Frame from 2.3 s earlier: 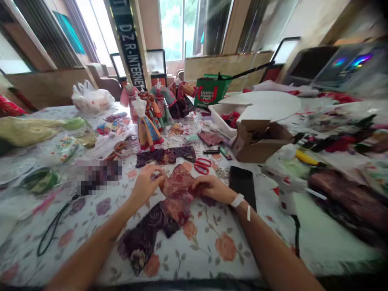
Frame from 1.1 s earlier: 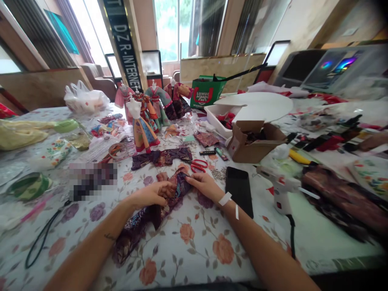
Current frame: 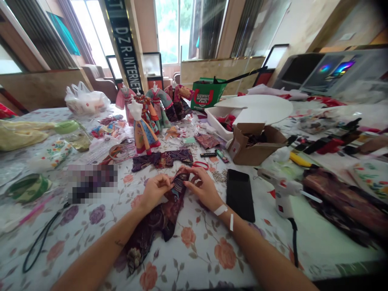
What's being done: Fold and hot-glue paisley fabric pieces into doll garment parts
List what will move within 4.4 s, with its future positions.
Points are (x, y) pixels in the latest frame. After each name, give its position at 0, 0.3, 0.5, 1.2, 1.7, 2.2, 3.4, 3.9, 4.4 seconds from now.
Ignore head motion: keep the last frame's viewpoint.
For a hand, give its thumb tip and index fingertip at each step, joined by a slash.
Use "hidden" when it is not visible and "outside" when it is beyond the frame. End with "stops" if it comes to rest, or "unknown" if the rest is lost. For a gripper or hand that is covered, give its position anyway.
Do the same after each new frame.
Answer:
purple and rust paisley fabric piece: (169, 205) (164, 206) (167, 206) (174, 207) (180, 204) (182, 208) (179, 195) (175, 191) (174, 190)
left hand: (175, 184)/(167, 186) (170, 181)/(171, 180) (176, 183)/(178, 178) (170, 186)/(173, 181) (175, 174)/(178, 163) (170, 182)/(170, 177) (171, 191)/(171, 187) (165, 187)/(163, 184) (163, 185)/(160, 183)
right hand: (186, 181)/(187, 172) (169, 217)/(167, 206) (173, 212)/(182, 212) (182, 210)/(182, 211) (189, 180)/(187, 163) (203, 187)/(194, 180) (205, 175)/(203, 172) (203, 175)/(202, 173) (202, 175)/(201, 173)

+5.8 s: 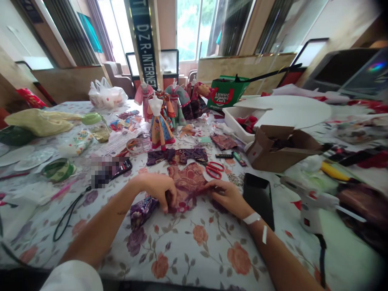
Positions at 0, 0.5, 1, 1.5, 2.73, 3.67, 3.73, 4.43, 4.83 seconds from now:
white hot glue gun: (312, 200) (312, 200) (312, 200) (312, 200) (312, 200) hidden hidden (228, 201) (224, 200)
right hand: (210, 191)/(204, 189) (204, 194)/(201, 193) (203, 194)/(200, 193) (203, 183)/(206, 194) (201, 182)/(201, 190) unknown

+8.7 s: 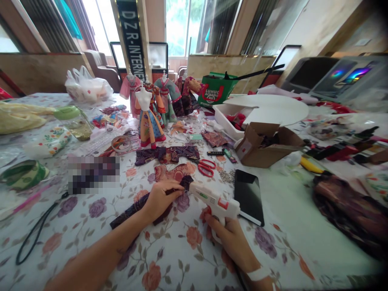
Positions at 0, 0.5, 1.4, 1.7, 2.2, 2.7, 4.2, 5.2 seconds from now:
white hot glue gun: (218, 203) (219, 201) (220, 201) (219, 204) (217, 203) (216, 203) (216, 206) (298, 190)
left hand: (182, 191)/(185, 189) (182, 191)/(186, 190) (182, 191)/(185, 190) (181, 190)/(183, 190) (181, 189)/(168, 185) (180, 190)/(169, 187) (177, 184)/(166, 183) (186, 190)/(172, 187)
right hand: (205, 211)/(206, 218) (205, 211)/(206, 220) (206, 209)/(203, 208) (206, 211)/(204, 214) (204, 211)/(205, 220) (203, 211)/(204, 220) (203, 215)/(201, 217) (276, 213)/(271, 207)

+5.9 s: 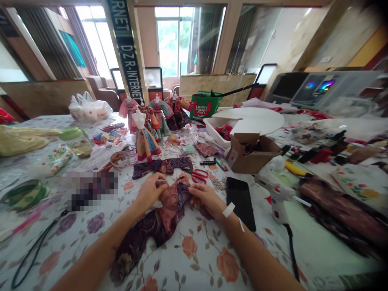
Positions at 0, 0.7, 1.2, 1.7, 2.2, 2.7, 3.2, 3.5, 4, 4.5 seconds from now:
purple and rust paisley fabric piece: (168, 208) (173, 216) (175, 212) (179, 209) (179, 205) (177, 209) (175, 210) (174, 214) stops
left hand: (169, 187)/(168, 184) (166, 200)/(168, 197) (165, 188)/(174, 187) (169, 188)/(171, 189) (169, 183)/(170, 184) (167, 188)/(166, 185) (168, 188)/(164, 184) (167, 192)/(165, 180) (168, 191)/(167, 184) (168, 191)/(169, 187)
right hand: (186, 189)/(189, 193) (184, 193)/(187, 196) (181, 185)/(185, 187) (186, 185)/(189, 185) (184, 170)/(185, 171) (175, 180)/(179, 181) (173, 182)/(177, 184) (172, 185)/(174, 187) stops

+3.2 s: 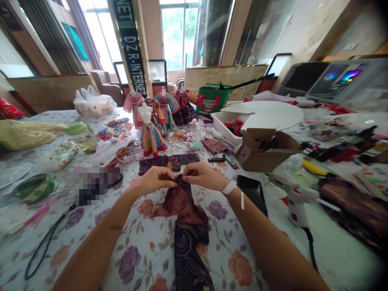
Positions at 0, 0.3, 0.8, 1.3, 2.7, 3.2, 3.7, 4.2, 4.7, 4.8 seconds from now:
purple and rust paisley fabric piece: (184, 209) (184, 213) (184, 213) (184, 212) (181, 210) (180, 186) (185, 183) stops
left hand: (177, 186)/(173, 181) (176, 189)/(173, 177) (177, 189)/(175, 181) (177, 189)/(177, 184) (174, 184)/(171, 184) (167, 174)/(162, 179) (159, 191)/(157, 197) (160, 188)/(160, 194) (157, 189)/(157, 197) (157, 189)/(158, 197)
right hand: (182, 179)/(185, 181) (181, 182)/(183, 185) (180, 184)/(180, 186) (181, 184)/(181, 187) (181, 172)/(180, 175) (189, 196)/(184, 192) (163, 199)/(165, 200) (164, 199)/(163, 202) (161, 197)/(160, 199) (161, 196)/(159, 197)

